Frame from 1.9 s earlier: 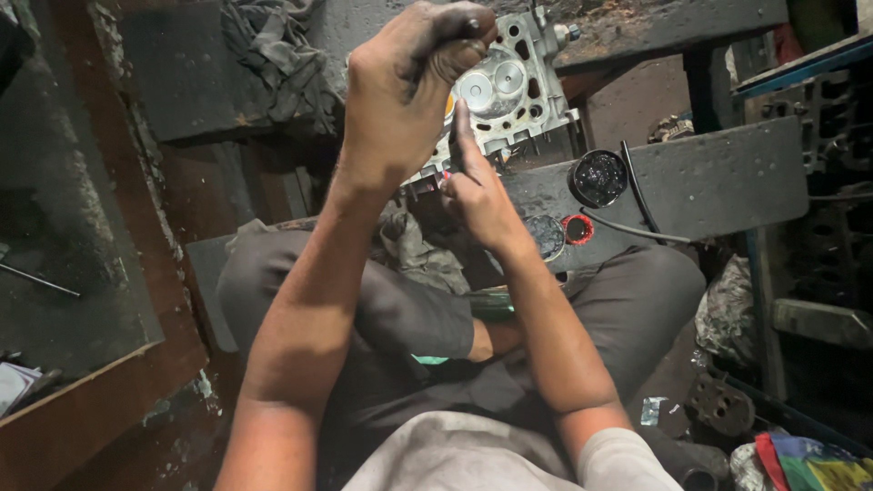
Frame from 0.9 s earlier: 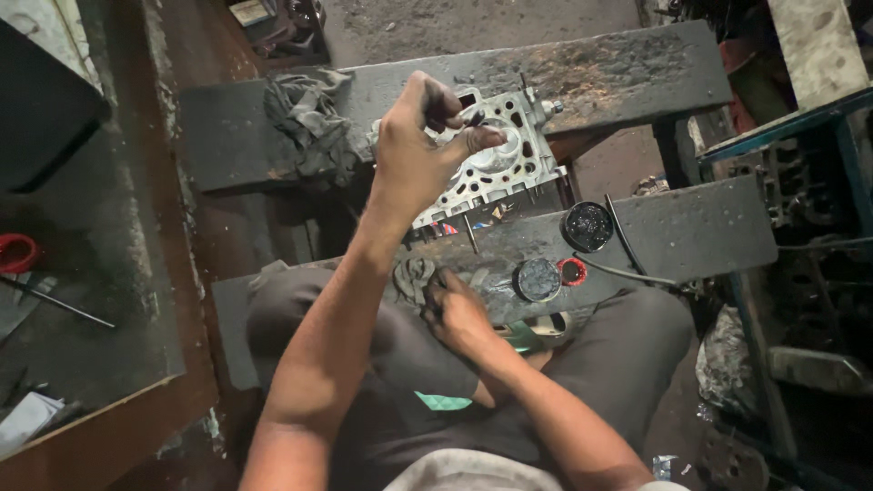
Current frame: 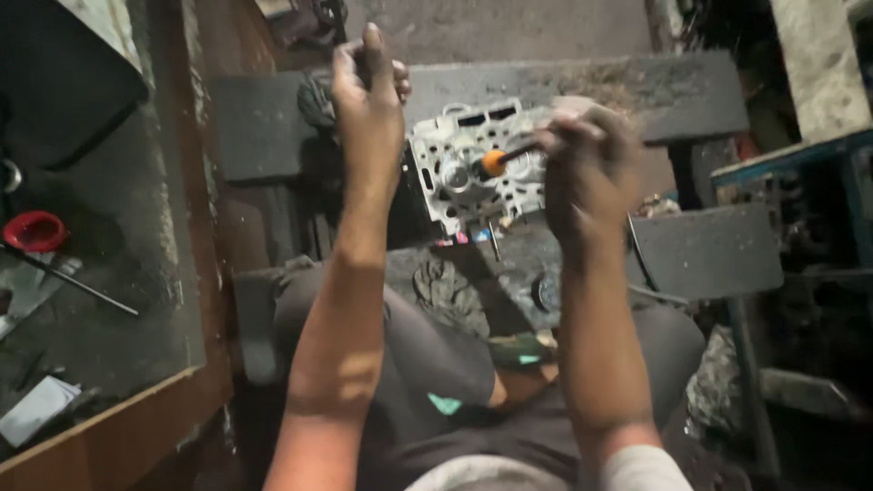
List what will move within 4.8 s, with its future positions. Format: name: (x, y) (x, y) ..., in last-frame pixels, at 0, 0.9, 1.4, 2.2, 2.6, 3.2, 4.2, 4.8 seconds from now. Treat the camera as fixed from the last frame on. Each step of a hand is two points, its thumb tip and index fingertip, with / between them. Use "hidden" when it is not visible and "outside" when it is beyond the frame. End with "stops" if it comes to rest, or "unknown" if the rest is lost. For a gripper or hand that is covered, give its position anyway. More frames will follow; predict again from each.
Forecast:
valve lapping stick with orange suction cup: (520, 151) (498, 159) (488, 153) (500, 152) (495, 160) hidden (508, 146) (498, 153)
left hand: (373, 36)/(389, 56) (378, 50)/(390, 63) (376, 49)/(387, 66) (400, 55)/(413, 73) (544, 157)/(524, 122) (525, 118)/(520, 61) (554, 205)/(517, 138) (515, 105)/(486, 46)
right hand: (563, 135)/(544, 138) (485, 147)/(511, 134) (529, 125)/(537, 114) (559, 66)/(541, 116) (574, 78)/(525, 100) (542, 119)/(507, 119) (558, 48)/(550, 26) (516, 119)/(498, 114)

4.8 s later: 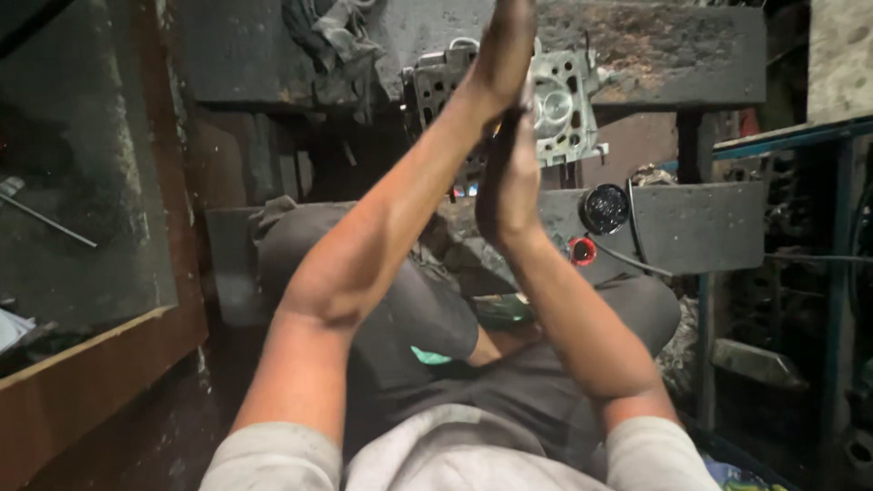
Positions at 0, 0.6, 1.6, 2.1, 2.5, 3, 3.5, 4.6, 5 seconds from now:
valve lapping stick with orange suction cup: (533, 101) (524, 107) (524, 104) (509, 85) (531, 83) (564, 80) (564, 102) (577, 101) (582, 99)
left hand: (562, 46)/outside (364, 15)/outside (565, 78)/(545, 33) (554, 30)/outside (567, 112)/(533, 37) (601, 92)/(594, 68) (612, 94)/(575, 72) (593, 94)/(591, 76) (601, 86)/(602, 76)
right hand: (557, 64)/(536, 56) (600, 35)/(561, 79) (574, 46)/(529, 28) (549, 74)/(547, 36) unknown

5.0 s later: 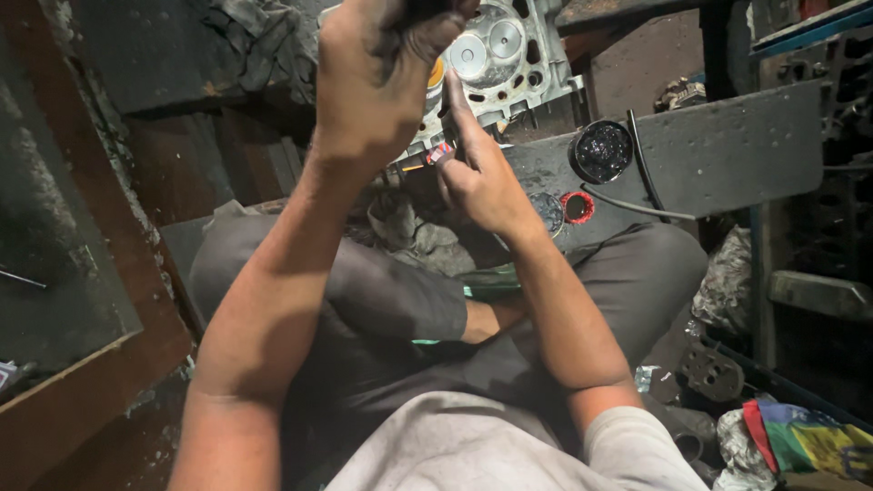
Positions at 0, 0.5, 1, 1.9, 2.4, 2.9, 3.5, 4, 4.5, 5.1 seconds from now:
valve lapping stick with orange suction cup: (439, 44) (436, 45) (431, 45) (437, 38) (431, 25) (430, 37) (443, 46) (453, 55) (440, 47) (427, 40)
left hand: (456, 21)/(458, 7) (458, 21)/outside (454, 20)/outside (456, 28)/outside (465, 36)/(431, 3) (477, 48)/(441, 5) (462, 38)/(441, 15) (454, 41)/(446, 23) (457, 38)/(449, 20) (478, 54)/(431, 24)
right hand: (449, 168)/(450, 72) (445, 162)/(450, 72) (460, 172)/(461, 54) (444, 168)/(451, 70) (470, 220)/(454, 178) (420, 255)/(425, 229) (531, 225)/(561, 195) (521, 217)/(533, 190) (564, 264)/(519, 196) (511, 232)/(507, 156)

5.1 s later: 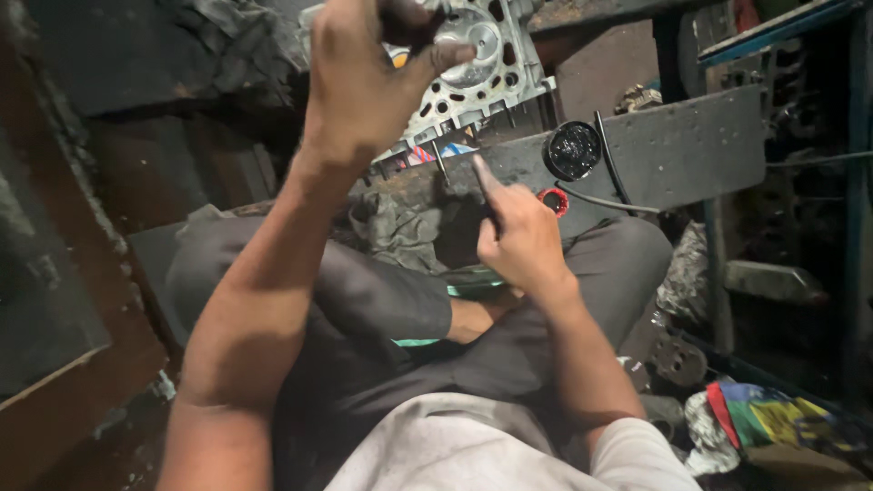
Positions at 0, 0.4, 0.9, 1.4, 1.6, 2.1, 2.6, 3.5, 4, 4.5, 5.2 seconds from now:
valve lapping stick with orange suction cup: (415, 34) (411, 40) (433, 60) (415, 56) (406, 54) hidden hidden (404, 14) (409, 18) (413, 22) (406, 40)
left hand: (465, 48)/(418, 18) (464, 45)/(432, 24) (457, 43)/(438, 32) (434, 48)/(414, 30) (443, 49)/(403, 21) (459, 52)/(398, 34) unknown
right hand: (494, 227)/(489, 152) (525, 240)/(519, 184) (537, 225)/(532, 172) (564, 239)/(515, 158) (568, 222)/(493, 127) (519, 232)/(531, 181) (504, 222)/(509, 193) (465, 154)/(420, 68) (464, 158)/(422, 55) (441, 162)/(417, 71) (447, 154)/(434, 48)

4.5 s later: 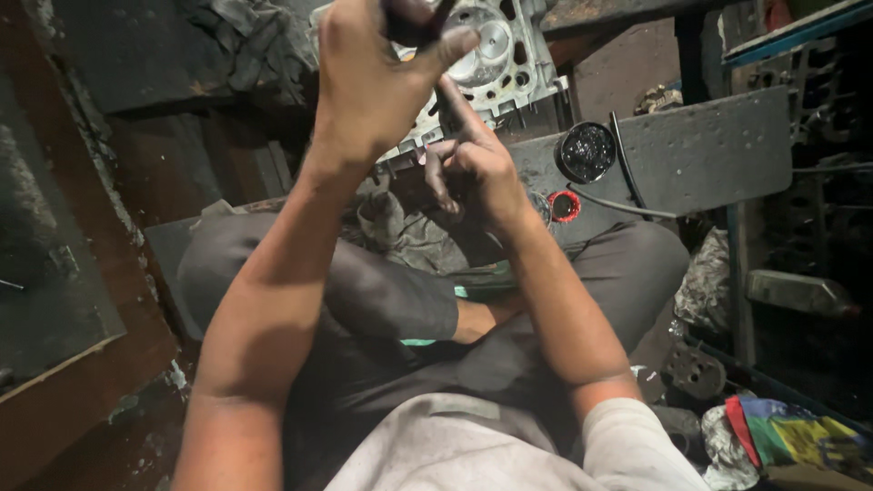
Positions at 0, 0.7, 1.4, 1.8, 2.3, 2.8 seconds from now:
valve lapping stick with orange suction cup: (435, 25) (428, 42) (434, 45) (434, 51) (418, 56) hidden
left hand: (461, 38)/(426, 7) (444, 25)/(437, 4) (445, 19)/(444, 17) (440, 23)/(450, 14) (435, 35)/(427, 20) (446, 31)/(430, 28)
right hand: (459, 162)/(438, 73) (465, 153)/(455, 50) (447, 151)/(442, 64) (443, 154)/(439, 67) (473, 162)/(465, 51) (485, 146)/(439, 74)

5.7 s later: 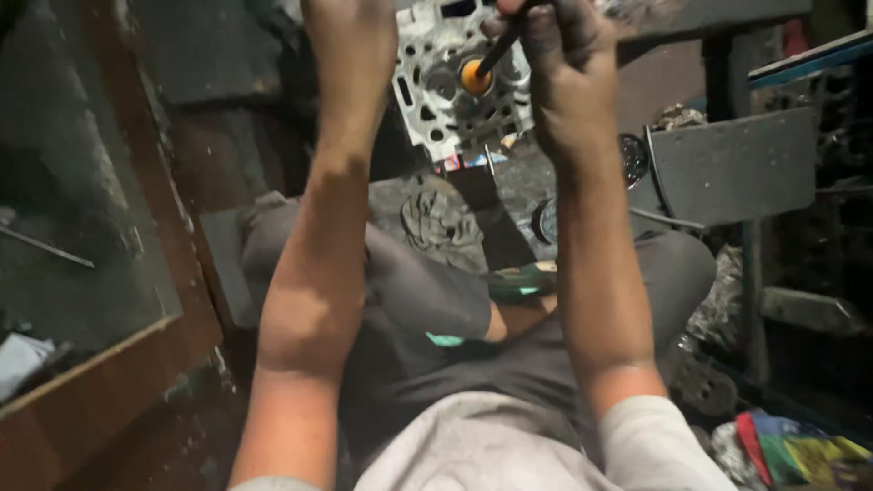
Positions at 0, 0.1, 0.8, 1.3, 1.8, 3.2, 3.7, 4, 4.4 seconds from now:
valve lapping stick with orange suction cup: (501, 44) (507, 64) (515, 54) (499, 49) (480, 16) (520, 58) (527, 61) (513, 62) (522, 60)
left hand: outside outside outside outside outside (567, 126)/(550, 23) (558, 89)/outside (495, 48)/(527, 10) (507, 49)/outside
right hand: (551, 15)/(534, 23) (517, 25)/(530, 21) (479, 51)/(511, 41) outside (509, 17)/outside outside outside outside outside

